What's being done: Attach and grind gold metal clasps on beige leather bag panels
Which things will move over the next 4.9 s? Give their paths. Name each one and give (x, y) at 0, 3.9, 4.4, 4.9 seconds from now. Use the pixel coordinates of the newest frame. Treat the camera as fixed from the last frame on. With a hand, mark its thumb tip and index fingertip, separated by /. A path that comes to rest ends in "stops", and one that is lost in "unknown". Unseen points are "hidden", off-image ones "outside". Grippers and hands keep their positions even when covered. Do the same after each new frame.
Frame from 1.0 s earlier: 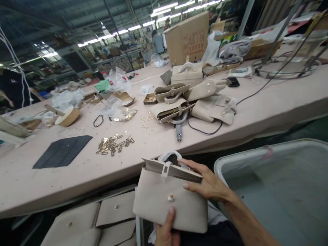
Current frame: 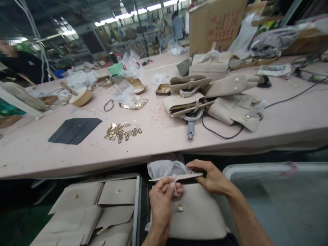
right hand: (200, 177)/(187, 169) (200, 103)/(204, 101) (209, 125)/(204, 123) (208, 134)/(209, 126)

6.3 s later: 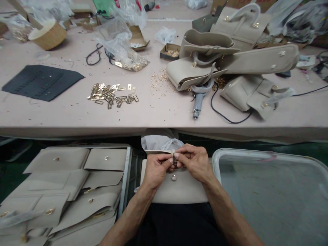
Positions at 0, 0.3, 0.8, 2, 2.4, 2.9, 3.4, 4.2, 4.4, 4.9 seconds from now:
beige leather handbag: (177, 182) (176, 182) (176, 181) (180, 184) (180, 185) (179, 189) stops
left hand: (177, 159)/(177, 157) (176, 160)/(177, 158) (176, 159)/(175, 160) (175, 163)/(182, 157) (177, 159)/(181, 157) (179, 159)/(182, 158) (179, 159)/(182, 159) (181, 160)/(182, 161) (183, 165)/(184, 157) (183, 166)/(183, 159)
right hand: (175, 155)/(175, 155) (174, 156)/(175, 156) (175, 156)/(175, 155) (180, 160)/(178, 154) (183, 158)/(180, 153) (181, 158)/(178, 159) (179, 159)/(179, 159) (180, 157)/(180, 159) (183, 155)/(183, 158) (183, 155)/(183, 158)

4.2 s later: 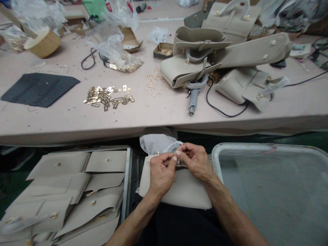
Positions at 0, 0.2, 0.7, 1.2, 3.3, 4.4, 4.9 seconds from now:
beige leather handbag: (178, 185) (179, 185) (179, 186) (179, 184) (160, 175) (158, 172) (165, 181)
gold clasp frame: (178, 159) (178, 155) (179, 157) (178, 157) (171, 158) (168, 155) (166, 150)
left hand: (178, 156)/(180, 157) (180, 160)/(181, 153) (180, 162)/(180, 155) (182, 159)/(178, 158) (171, 155)/(175, 158) (167, 153)/(174, 158) (167, 151)/(173, 154)
right hand: (176, 153)/(177, 155) (180, 150)/(180, 154) (180, 151)/(180, 154) (179, 152)/(179, 154) (152, 126)/(155, 129) (130, 107)/(130, 105) (131, 111)/(132, 109)

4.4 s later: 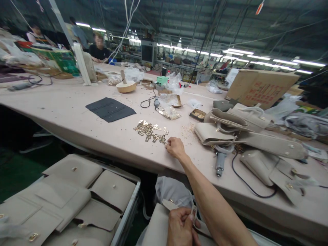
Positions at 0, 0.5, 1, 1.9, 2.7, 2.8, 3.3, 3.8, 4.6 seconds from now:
beige leather handbag: (179, 232) outside outside outside stops
gold clasp frame: (194, 213) (194, 205) (199, 204) hidden hidden hidden hidden hidden hidden
gold slotted backing plate: (167, 143) (178, 148) (205, 207) (204, 211) (202, 211) (202, 212) (203, 212) (203, 212) (200, 212)
left hand: (196, 210)/(198, 219) (197, 207)/(200, 214) (204, 208)/(206, 209) (206, 215)/(209, 208) (206, 215)/(209, 209) (205, 215)/(208, 211) (206, 214)/(207, 212) (206, 215)/(208, 212) (206, 218)/(204, 205)
right hand: (168, 146)/(168, 144) (178, 154)/(178, 152) (207, 201)/(205, 199) (206, 205)/(204, 204) (204, 204)/(202, 203) (204, 205)/(202, 203) (208, 208)/(203, 201) (207, 208)/(202, 202) (204, 207)/(200, 201)

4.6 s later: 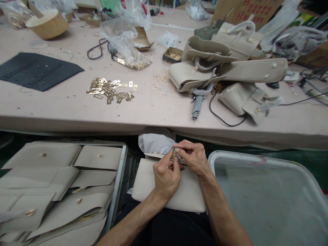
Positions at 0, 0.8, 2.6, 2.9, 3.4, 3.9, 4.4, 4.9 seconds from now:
beige leather handbag: (172, 187) (172, 188) (174, 170) (171, 173) (166, 171) (162, 169) (158, 167) (159, 168)
gold slotted backing plate: (173, 154) (175, 155) (170, 154) (169, 155) (161, 153) (157, 152) (153, 152) (153, 152)
gray corded electric rotary tool: (197, 105) (197, 105) (222, 102) (207, 103) (197, 92) (189, 97) stops
left hand: (178, 158)/(177, 149) (177, 155)/(177, 154) (174, 154)/(173, 158) (173, 154)/(174, 158) (163, 154)/(166, 156) unknown
right hand: (176, 150)/(173, 146) (177, 152)/(172, 150) (214, 100)/(216, 95) (209, 89)/(211, 91) (196, 80)/(201, 85) (190, 84)/(192, 92) (185, 86)/(189, 92) (185, 86)/(189, 91)

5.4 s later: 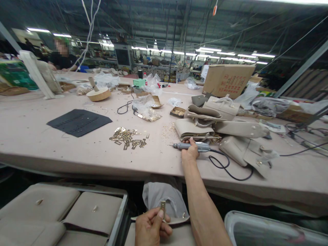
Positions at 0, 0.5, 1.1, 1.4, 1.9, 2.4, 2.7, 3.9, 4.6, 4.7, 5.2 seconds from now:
beige leather handbag: (170, 236) (170, 238) (171, 238) (170, 238) (170, 238) (172, 242) (172, 242) (171, 241) (173, 242) stops
gray corded electric rotary tool: (192, 146) (193, 147) (194, 148) (194, 148) (194, 148) (194, 148) (197, 150) (201, 150) (201, 151) (201, 151) (203, 152)
right hand: (190, 138)/(193, 142) (192, 138)/(195, 143) (193, 139)/(195, 143) (193, 139)/(195, 143) (193, 138)/(195, 143) (195, 140)/(196, 143) (196, 141)/(198, 145) (200, 141)/(202, 146) (201, 141)/(203, 146) (201, 142)/(204, 147) (204, 143)/(206, 148)

